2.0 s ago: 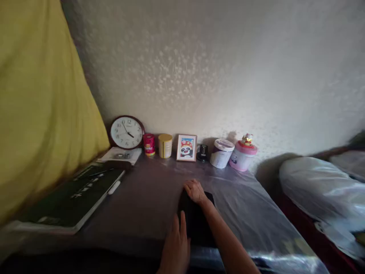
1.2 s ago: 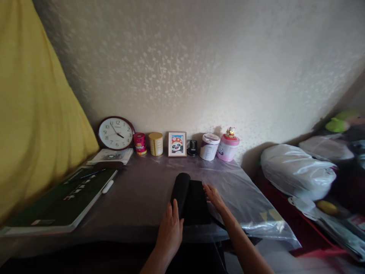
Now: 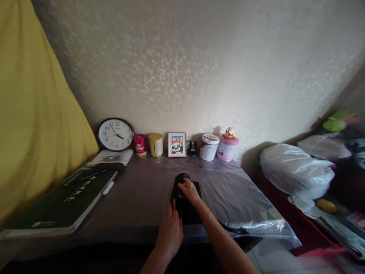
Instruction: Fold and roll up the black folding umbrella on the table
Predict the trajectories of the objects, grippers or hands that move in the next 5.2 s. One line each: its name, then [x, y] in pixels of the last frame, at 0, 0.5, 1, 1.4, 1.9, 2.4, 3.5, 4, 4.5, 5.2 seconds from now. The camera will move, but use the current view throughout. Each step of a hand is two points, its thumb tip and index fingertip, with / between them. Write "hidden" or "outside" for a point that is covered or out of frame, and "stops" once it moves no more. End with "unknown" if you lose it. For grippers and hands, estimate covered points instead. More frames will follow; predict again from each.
left hand: [177, 218]/[176, 203] [176, 215]/[173, 203] [177, 221]/[174, 203] [177, 220]/[175, 202] [177, 220]/[173, 202] [178, 220]/[174, 201] [177, 220]/[169, 209] [178, 218]/[180, 200] [176, 221]/[176, 199] [175, 223]/[175, 201]
right hand: [179, 184]/[180, 179] [176, 187]/[173, 184] [175, 195]/[170, 194] [178, 183]/[173, 181] [186, 174]/[183, 175] [199, 187]/[197, 187] [177, 188]/[174, 186] [177, 188]/[173, 186] [174, 190]/[170, 191] [185, 174]/[182, 174]

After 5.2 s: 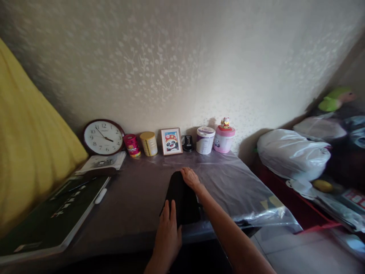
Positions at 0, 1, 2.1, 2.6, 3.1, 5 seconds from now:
right hand: [182, 171]/[179, 172] [190, 184]/[188, 181] [171, 185]/[182, 175] [172, 188]/[183, 178] [181, 186]/[183, 183] [178, 189]/[183, 186]

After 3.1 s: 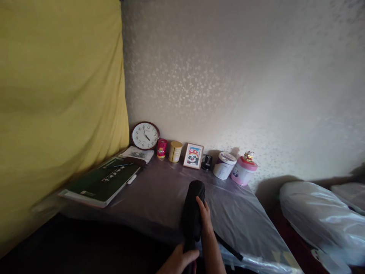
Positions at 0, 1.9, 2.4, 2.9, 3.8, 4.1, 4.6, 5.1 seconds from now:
black folding umbrella: [193, 214] [196, 212] [194, 214] [192, 215] [190, 214] [186, 211] stops
right hand: [197, 197]/[196, 197] [196, 198]/[198, 198] [195, 199]/[196, 199] [194, 200]/[195, 199] [191, 201]/[192, 200] [187, 203]/[196, 197] [193, 209]/[192, 209] [190, 210]/[189, 210]

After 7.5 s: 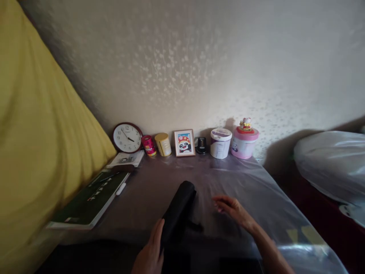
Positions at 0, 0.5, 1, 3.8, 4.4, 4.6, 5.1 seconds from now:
black folding umbrella: [177, 212] hidden hidden [229, 205] [235, 208] [245, 216] [253, 221]
right hand: [216, 203]/[212, 201] [208, 197]/[206, 202] [252, 213]/[242, 214] unknown

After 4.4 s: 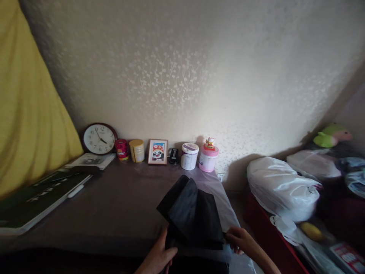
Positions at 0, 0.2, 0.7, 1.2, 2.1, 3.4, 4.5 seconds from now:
black folding umbrella: [186, 211] [193, 219] [195, 221] [194, 218] [193, 215] [196, 215] [195, 217]
left hand: [177, 247]/[169, 224] [177, 249]/[172, 222] [179, 253]/[173, 222] [175, 247]/[175, 218] [182, 238]/[189, 219] [193, 234]/[190, 214] [186, 239]/[186, 216]
right hand: [225, 235]/[229, 241] [228, 236]/[232, 244] [222, 212]/[217, 205] [200, 193]/[195, 194] [182, 197]/[180, 199] unknown

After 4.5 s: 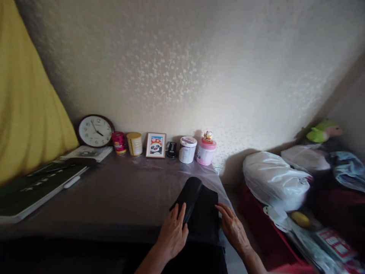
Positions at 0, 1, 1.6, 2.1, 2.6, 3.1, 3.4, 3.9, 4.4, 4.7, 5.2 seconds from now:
left hand: [184, 225]/[185, 204] [179, 233]/[182, 208] [185, 225]/[188, 213] [181, 224]/[190, 211] [182, 223]/[186, 205] [177, 226]/[182, 202] [176, 223]/[180, 200] [176, 225]/[180, 202] [176, 226]/[182, 207] [177, 225]/[178, 209] [182, 221]/[185, 203]
right hand: [224, 216]/[214, 206] [183, 189]/[177, 188] [178, 191]/[176, 191] [182, 197]/[179, 198] [195, 178]/[191, 178] [220, 211]/[213, 205] [218, 216]/[210, 206] [206, 198]/[199, 194] [184, 188]/[177, 187] [181, 190]/[177, 189] [179, 192]/[177, 193]

